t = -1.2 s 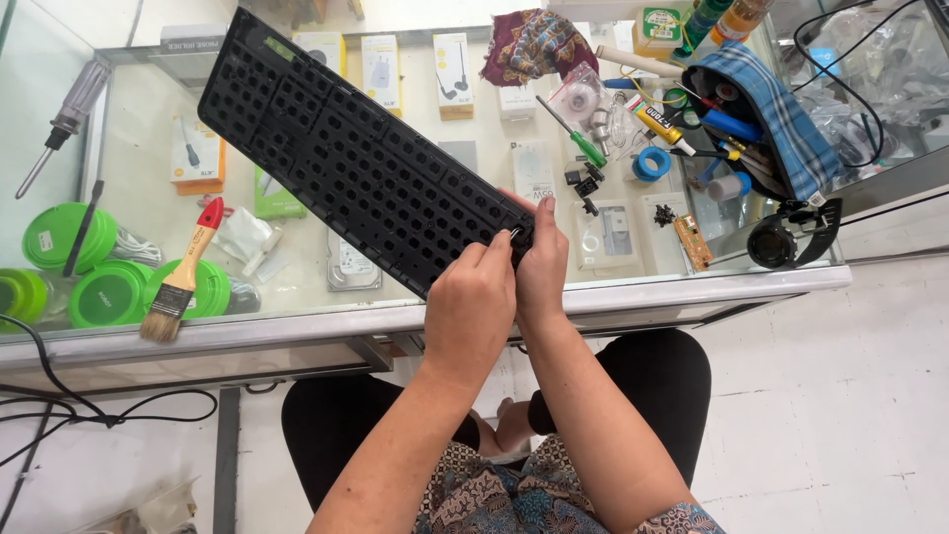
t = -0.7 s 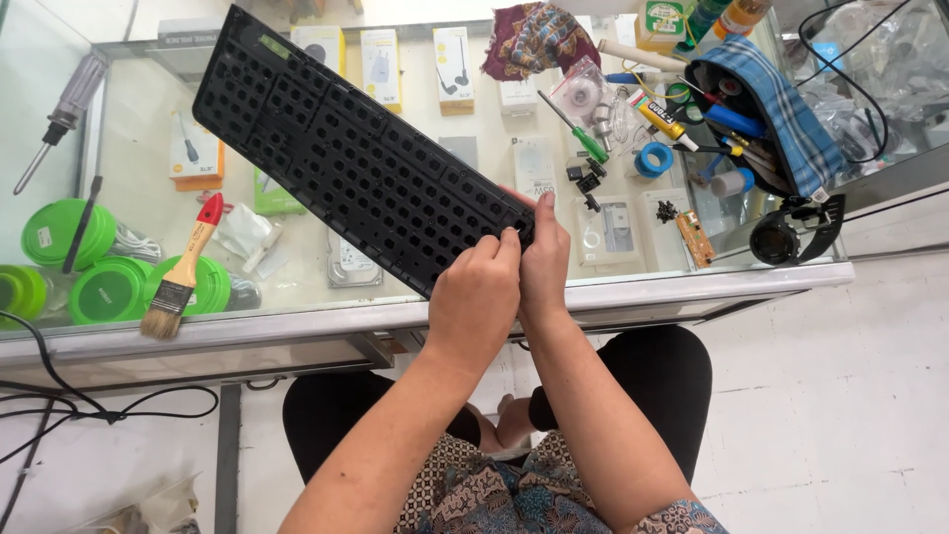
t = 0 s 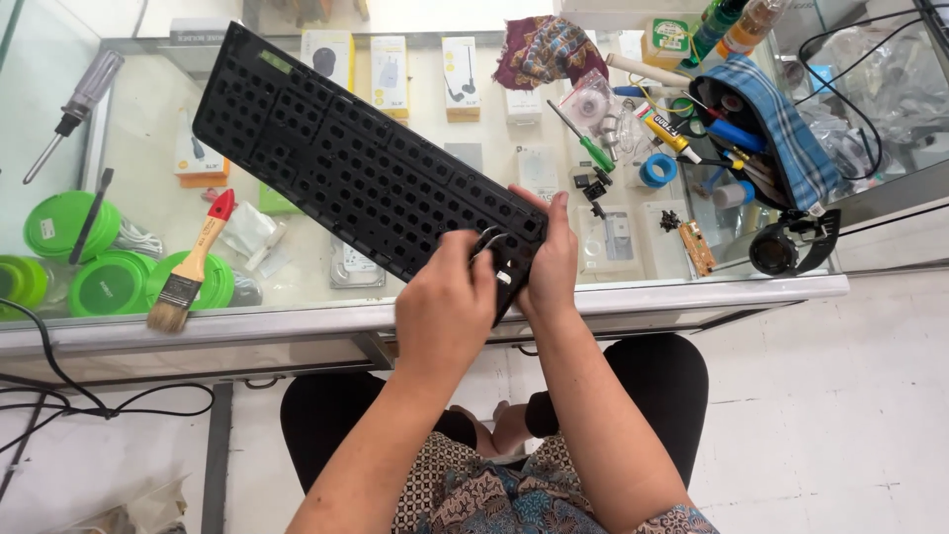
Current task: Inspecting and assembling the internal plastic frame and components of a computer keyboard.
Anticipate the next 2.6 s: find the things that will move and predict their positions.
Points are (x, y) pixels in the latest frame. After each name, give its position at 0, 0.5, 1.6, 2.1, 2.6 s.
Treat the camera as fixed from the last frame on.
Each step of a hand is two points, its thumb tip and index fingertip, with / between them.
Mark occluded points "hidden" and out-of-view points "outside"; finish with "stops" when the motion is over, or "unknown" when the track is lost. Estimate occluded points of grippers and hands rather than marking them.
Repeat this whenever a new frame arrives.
black plastic keyboard frame: (365, 172) (364, 168) (356, 196) (378, 213) (457, 205)
left hand: (487, 259)/(473, 246) (431, 287)/(409, 271) (402, 315)/(391, 292) (396, 333)/(390, 307) (464, 340)/(420, 290)
right hand: (560, 189)/(511, 186) (554, 204)/(496, 198) (635, 199)/(622, 161) (591, 221)/(565, 214) (534, 231)/(510, 225)

